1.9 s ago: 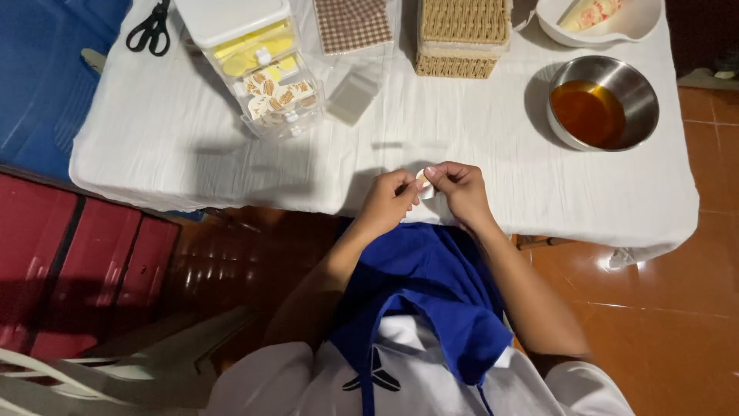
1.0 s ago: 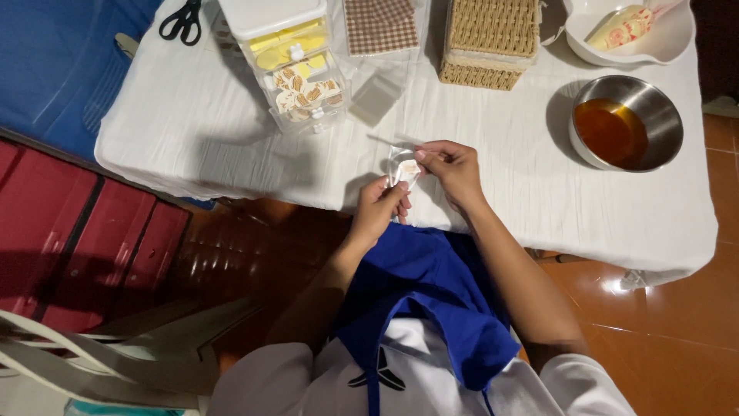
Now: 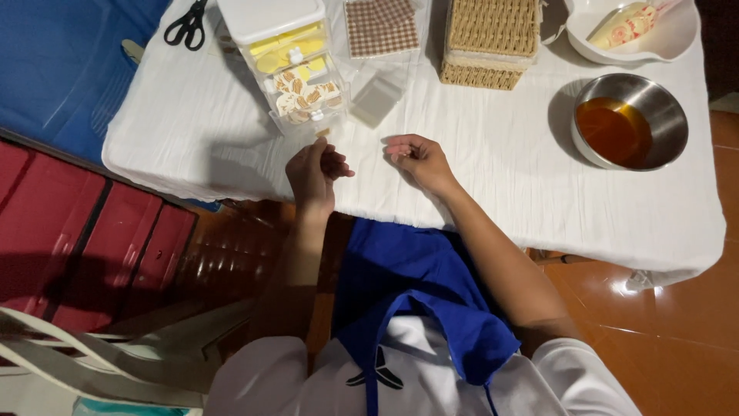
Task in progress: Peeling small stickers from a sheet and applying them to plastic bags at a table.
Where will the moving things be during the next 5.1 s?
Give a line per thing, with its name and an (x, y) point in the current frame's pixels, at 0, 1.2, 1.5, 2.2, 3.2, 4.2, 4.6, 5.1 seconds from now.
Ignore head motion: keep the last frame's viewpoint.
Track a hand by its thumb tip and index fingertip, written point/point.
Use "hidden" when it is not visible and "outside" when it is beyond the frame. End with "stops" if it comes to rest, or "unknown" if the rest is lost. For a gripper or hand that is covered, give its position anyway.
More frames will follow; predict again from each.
small clear plastic bag: hidden hidden hidden (373, 101) (400, 110) (442, 178) (445, 173) (452, 170)
left hand: (324, 139)/(332, 151) (334, 148)/(322, 137) (351, 167)/(346, 173) (306, 130)/(290, 110) (379, 116)/(401, 119) (443, 174)/(443, 161) (354, 110)/(353, 116) (314, 97)/(312, 98)
right hand: (389, 158)/(384, 143) (369, 132)/(376, 106) (368, 129)/(371, 113) (380, 108)/(377, 105) (419, 103)/(415, 99) (456, 165)/(457, 159) (466, 159)/(466, 156) (453, 164)/(459, 144)

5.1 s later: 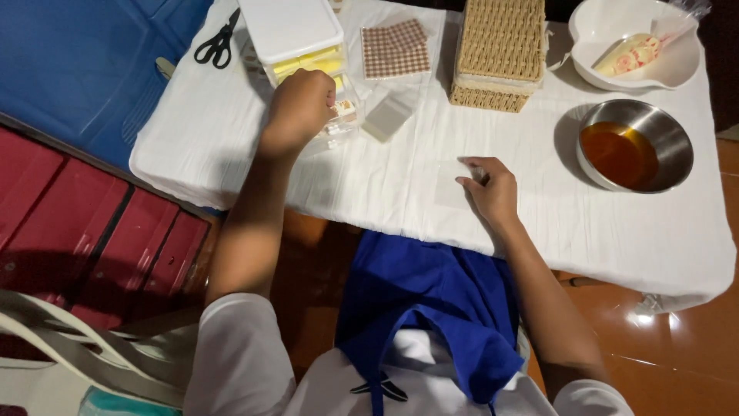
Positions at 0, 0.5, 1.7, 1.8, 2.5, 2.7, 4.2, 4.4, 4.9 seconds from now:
round white and brown sticker: hidden hidden (457, 186) (458, 188) (461, 201) (464, 202) (468, 190) (458, 187) (475, 197)
yellow sticker backing: hidden hidden hidden hidden hidden hidden hidden (470, 187) (458, 178)
left hand: (327, 112)/(325, 112) (325, 111)/(333, 99) (458, 186)/(462, 186) (457, 187)/(463, 188) (468, 196)/(472, 186) (475, 201)/(480, 188) (467, 191)/(468, 194) (450, 182)/(453, 188) (470, 187)/(468, 170)
right hand: (458, 179)/(464, 160) (459, 179)/(469, 157) (461, 189)/(466, 186) (465, 191)/(467, 191) (475, 200)/(475, 197) (476, 206)/(476, 203) (471, 198)/(467, 196) (482, 195)/(477, 191) (474, 189)/(470, 180)

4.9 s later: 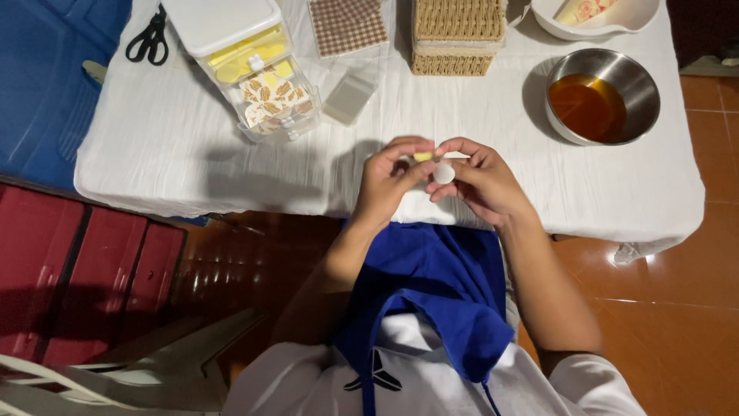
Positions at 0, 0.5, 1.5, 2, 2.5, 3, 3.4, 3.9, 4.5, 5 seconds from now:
small clear plastic bag: hidden (425, 168) (423, 155) (424, 153) (423, 154) (423, 155) (423, 150) (425, 153) (420, 197) (435, 181)
round white and brown sticker: (443, 173) (455, 150) (426, 155) (425, 154) (426, 157) (425, 156) (425, 155) (425, 157) (418, 203) (432, 177)
yellow sticker backing: (423, 156) (405, 159) hidden hidden hidden hidden hidden hidden (382, 188) (404, 193)
left hand: (436, 164)/(432, 146) (406, 161)/(409, 157) (425, 186)/(425, 187) (426, 182)/(425, 187) (425, 187)/(428, 186) (424, 182)/(428, 186) (425, 178)/(426, 183) (425, 179)/(425, 186) (384, 190)/(385, 190) (404, 182)/(423, 187)
right hand: (441, 165)/(436, 156) (461, 149)/(463, 141) (435, 153)/(446, 136) (436, 154)/(443, 136) (436, 155)/(442, 138) (436, 175)/(422, 159) (438, 180)/(427, 154) (438, 181)/(429, 148) (415, 224)/(417, 190) (447, 171)/(428, 166)

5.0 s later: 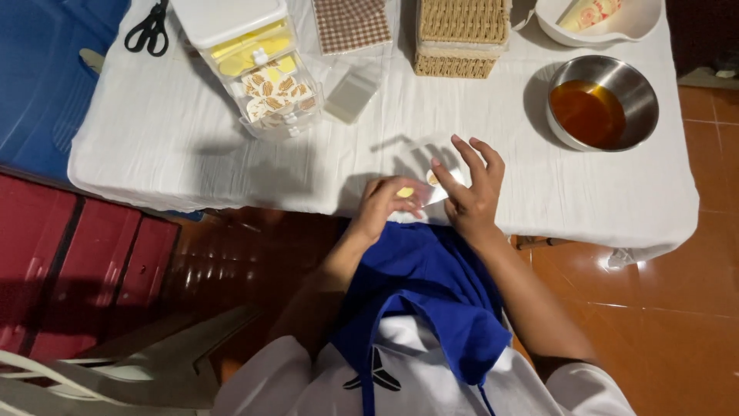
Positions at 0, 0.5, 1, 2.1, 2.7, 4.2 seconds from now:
small clear plastic bag: (436, 180) (433, 185) (411, 184) (419, 167) (406, 163) hidden
round white and brown sticker: (434, 177) (435, 176) (411, 173) (420, 169) hidden hidden
yellow sticker backing: (405, 192) (406, 182) (385, 193) hidden (286, 152) hidden
left hand: (406, 181)/(424, 186) (427, 181)/(431, 184) (404, 186)/(409, 192) (282, 130)/(290, 140) (288, 156)/(283, 127) (200, 55)/(216, 58)
right hand: (450, 171)/(431, 165) (425, 184)/(426, 164) (411, 165)/(412, 167) (412, 171)/(413, 151) (396, 168)/(391, 152) (341, 116)/(350, 125)

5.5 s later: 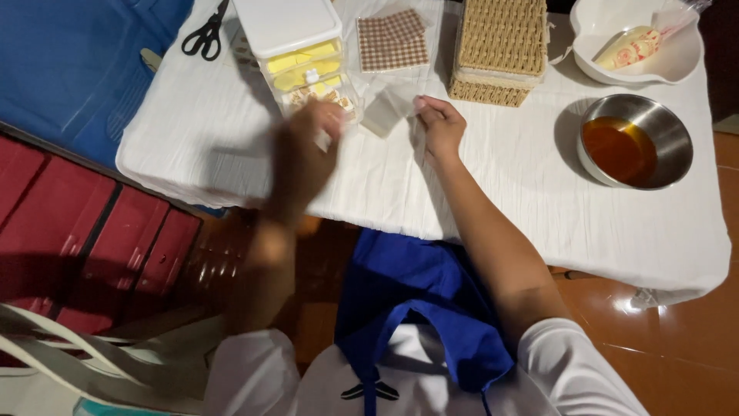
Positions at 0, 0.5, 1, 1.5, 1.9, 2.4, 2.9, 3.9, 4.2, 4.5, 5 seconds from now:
small clear plastic bag: (404, 106) (418, 175) (445, 188) (453, 185) (457, 183) (454, 181) hidden hidden hidden hidden hidden
round white and brown sticker: hidden hidden hidden hidden hidden (324, 101) (434, 167) (468, 190) (463, 194) (464, 207) (467, 211)
left hand: (338, 118)/(333, 136) (418, 162)/(424, 161) (438, 191)/(429, 167) (308, 109)/(318, 109) (315, 118)/(304, 116) (308, 99)/(319, 116) (425, 167)/(430, 158) (462, 188)/(470, 188) (460, 189)/(468, 189) (472, 201)/(478, 191) (474, 209)/(483, 202)
right hand: (418, 101)/(423, 96) (433, 174)/(431, 178) (462, 185)/(466, 173) (469, 181)/(472, 174) (467, 178)/(467, 173) (456, 183)/(468, 166) (462, 183)/(469, 175) (470, 195)/(470, 197) (465, 203)/(469, 202) (474, 206)/(473, 203) (474, 216)/(473, 213)

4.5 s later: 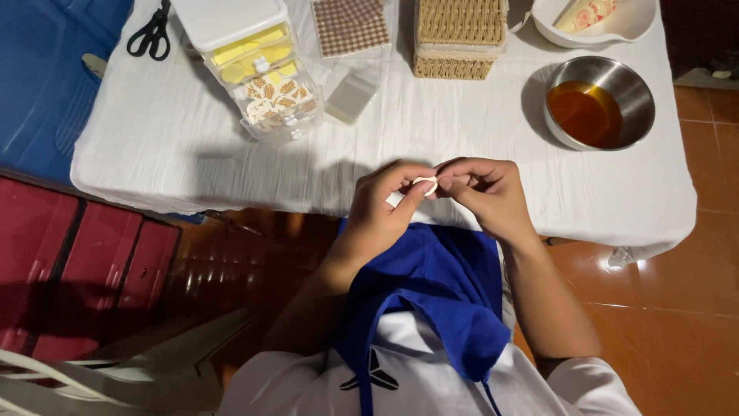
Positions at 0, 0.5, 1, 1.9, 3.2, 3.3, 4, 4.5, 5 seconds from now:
round white and brown sticker: (425, 185) (428, 189) (433, 167) (428, 173) (443, 171) (452, 161) (426, 159) stops
yellow sticker backing: hidden hidden hidden hidden (408, 154) (402, 166) (430, 197) (429, 191) (430, 186)
left hand: (432, 179)/(436, 168) (434, 186)/(442, 178) (433, 172)/(429, 168) (419, 172)/(426, 172) (413, 165)/(413, 161) (406, 177)/(406, 174) (421, 199)/(425, 193) (421, 194)/(421, 192) (421, 187)/(423, 187)
right hand: (435, 184)/(435, 180) (437, 193)/(435, 190) (433, 174)/(430, 172) (431, 173)/(431, 173) (447, 169)/(446, 159) (456, 158)/(457, 153) (438, 160)/(444, 142) (433, 160)/(444, 143) (431, 162)/(443, 144)

